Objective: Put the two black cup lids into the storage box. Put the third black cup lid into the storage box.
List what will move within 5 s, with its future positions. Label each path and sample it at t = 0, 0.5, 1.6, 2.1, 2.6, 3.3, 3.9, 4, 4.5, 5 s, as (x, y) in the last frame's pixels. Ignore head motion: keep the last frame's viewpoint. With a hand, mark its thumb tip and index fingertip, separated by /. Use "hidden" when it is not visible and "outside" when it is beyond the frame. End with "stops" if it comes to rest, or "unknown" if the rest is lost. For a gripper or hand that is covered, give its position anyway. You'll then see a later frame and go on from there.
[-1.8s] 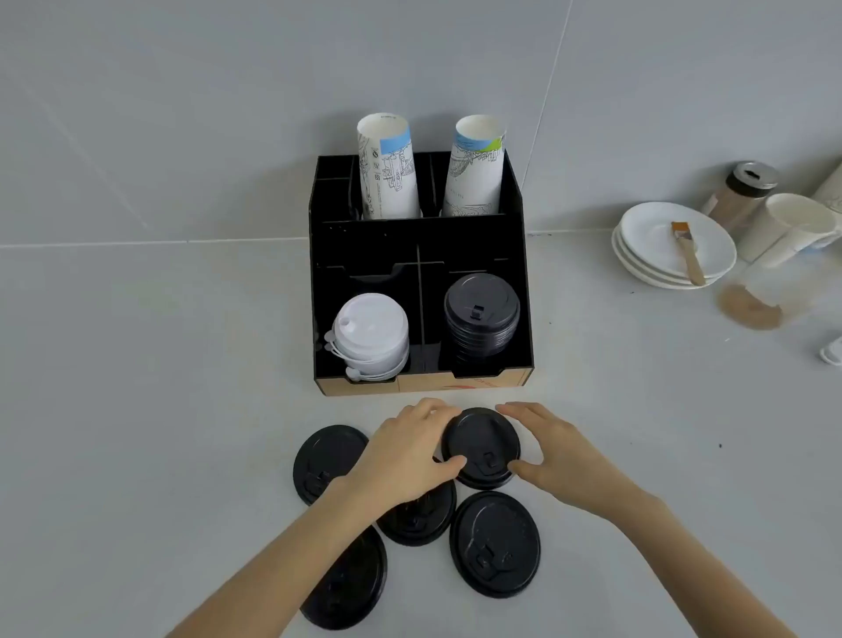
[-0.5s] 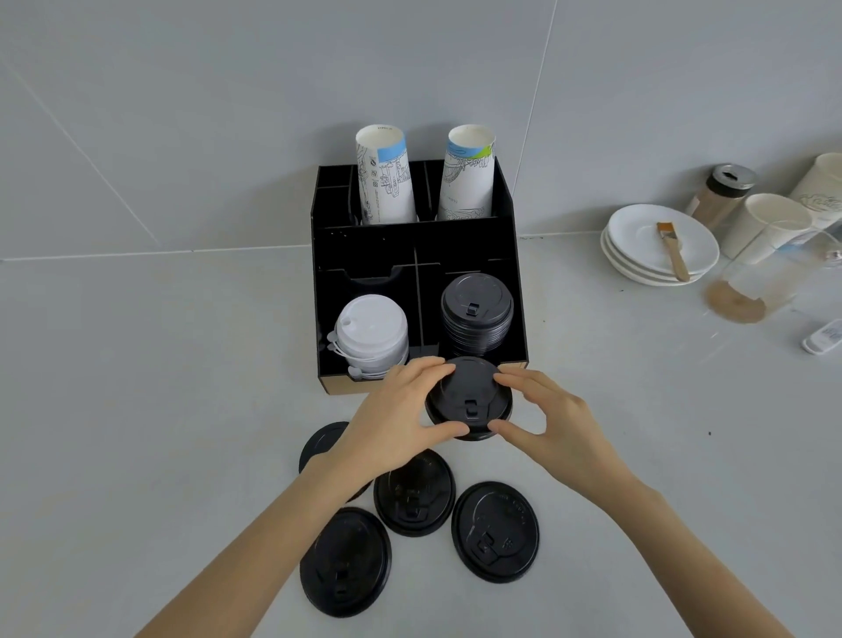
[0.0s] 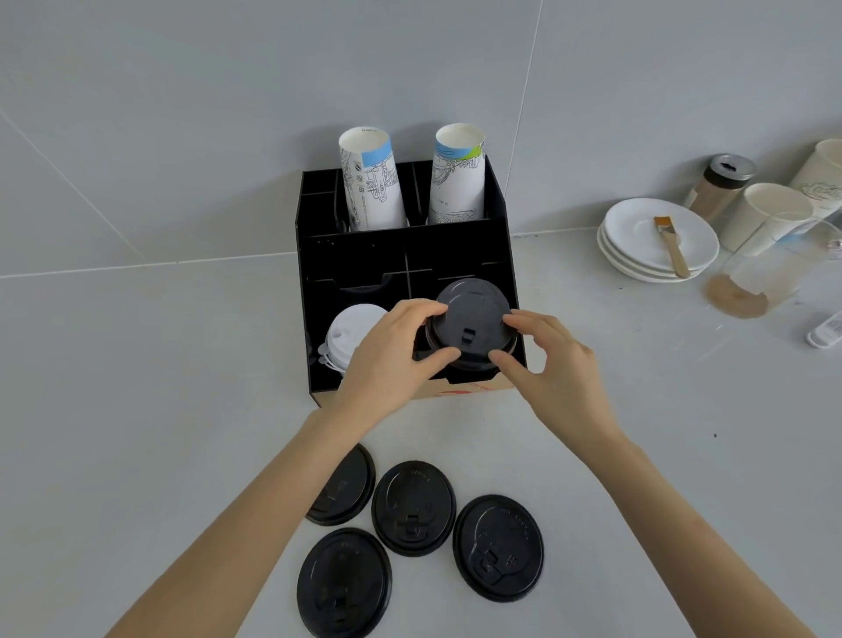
black cup lid: (471, 324) (472, 299) (473, 306) (473, 306) (473, 306) (473, 306) hidden hidden hidden hidden
black cup lid: (413, 508) (413, 508) (413, 508) (413, 508) (413, 509) (432, 436) (469, 326) (472, 315) (473, 295) (476, 301)
left hand: (456, 347)/(448, 302) (457, 316)/(450, 279) (418, 372)/(415, 333) (404, 497)/(396, 434) (406, 529)/(400, 454) (418, 449)/(410, 390) (450, 344)/(442, 296) (454, 332)/(445, 288) (455, 310)/(447, 271) (459, 319)/(450, 279)
right hand: (494, 348)/(501, 309) (489, 316)/(500, 287) (472, 377)/(477, 329) (427, 512)/(424, 439) (426, 527)/(419, 455) (448, 459)/(453, 394) (484, 353)/(490, 305) (486, 339)/(492, 294) (482, 316)/(490, 279) (486, 323)/(494, 282)

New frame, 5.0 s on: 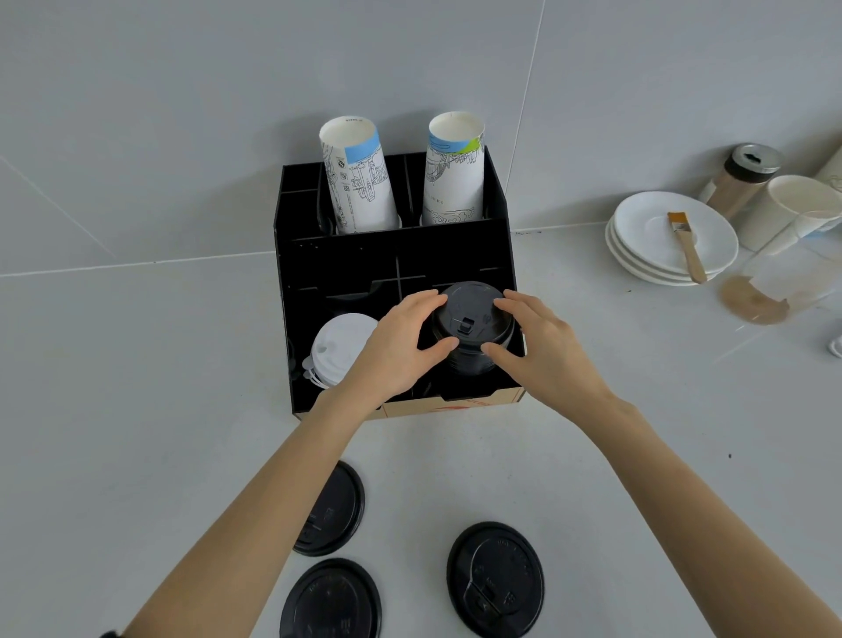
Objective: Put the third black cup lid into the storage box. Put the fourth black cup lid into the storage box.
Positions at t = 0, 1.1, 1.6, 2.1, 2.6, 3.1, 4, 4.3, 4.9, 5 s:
black cup lid: (495, 579) (495, 579) (496, 574) (489, 544) (479, 453) (475, 356) (473, 311) stops
left hand: (455, 335)/(445, 288) (478, 593)/(484, 506) (477, 606)/(490, 524) (471, 573)/(475, 493) (459, 485)/(456, 410) (456, 381)/(447, 317) (463, 328)/(447, 281) (461, 330)/(447, 283) (384, 387)/(375, 336) (358, 410)/(350, 359)
right hand: (484, 339)/(493, 292) (518, 583)/(526, 498) (510, 619)/(511, 538) (505, 585)/(505, 513) (502, 495)/(497, 430) (499, 383)/(491, 329) (497, 328)/(485, 290) (494, 334)/(486, 290) (432, 386)/(417, 325) (411, 412)/(393, 351)

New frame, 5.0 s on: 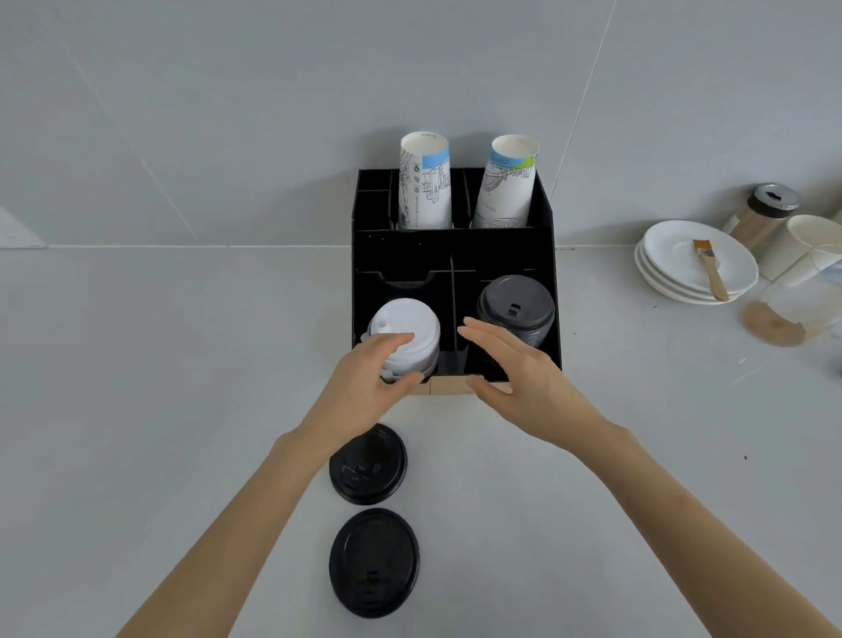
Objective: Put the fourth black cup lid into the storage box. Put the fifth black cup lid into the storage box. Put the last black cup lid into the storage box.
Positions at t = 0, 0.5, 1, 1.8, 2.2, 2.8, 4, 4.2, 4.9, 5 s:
black cup lid: (367, 463) (367, 463) (367, 462) (466, 361) (513, 309) (519, 301) stops
left hand: (419, 370)/(414, 328) (348, 459)/(339, 406) (356, 490)/(350, 420) (457, 383)/(447, 320) (504, 328)/(488, 273) (512, 317)/(495, 269) (437, 368)/(426, 323) (402, 416)/(393, 368) (366, 594)/(359, 510) (367, 601)/(360, 513)
right hand: (467, 372)/(455, 321) (393, 467)/(384, 409) (380, 480)/(373, 423) (479, 387)/(477, 327) (524, 331)/(520, 280) (530, 319)/(525, 277) (500, 363)/(489, 309) (467, 417)/(454, 357) (400, 582)/(381, 507) (398, 580)/(381, 507)

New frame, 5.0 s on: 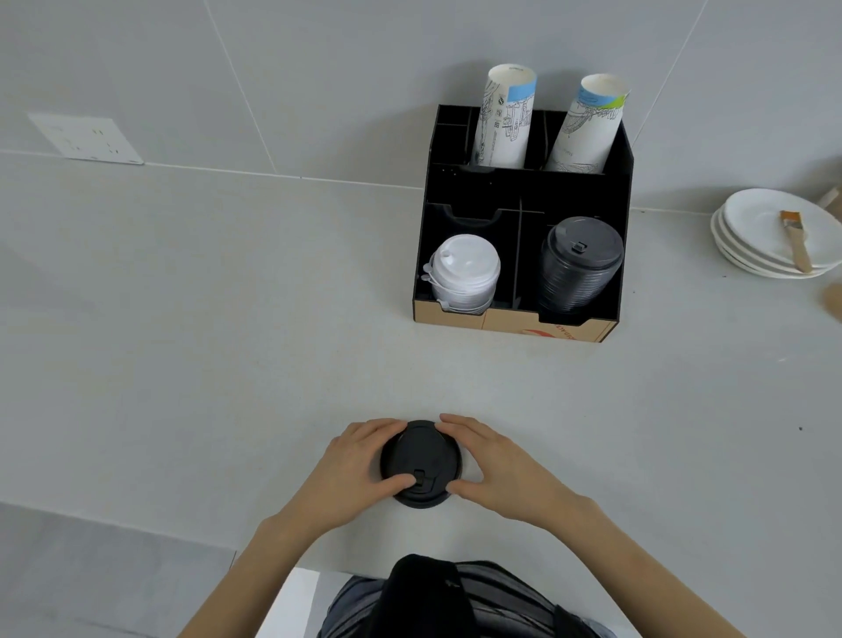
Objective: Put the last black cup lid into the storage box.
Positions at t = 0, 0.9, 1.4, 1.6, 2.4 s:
black cup lid: (420, 463) (467, 401) (534, 303) (555, 274) (580, 250)
left hand: (418, 477)/(410, 416) (470, 425)/(466, 354) (522, 313)/(522, 266) (546, 278)/(545, 235) (573, 251)/(569, 217)
right hand: (442, 474)/(430, 413) (493, 412)/(488, 360) (563, 316)/(566, 267) (586, 284)/(591, 238) (603, 256)/(609, 221)

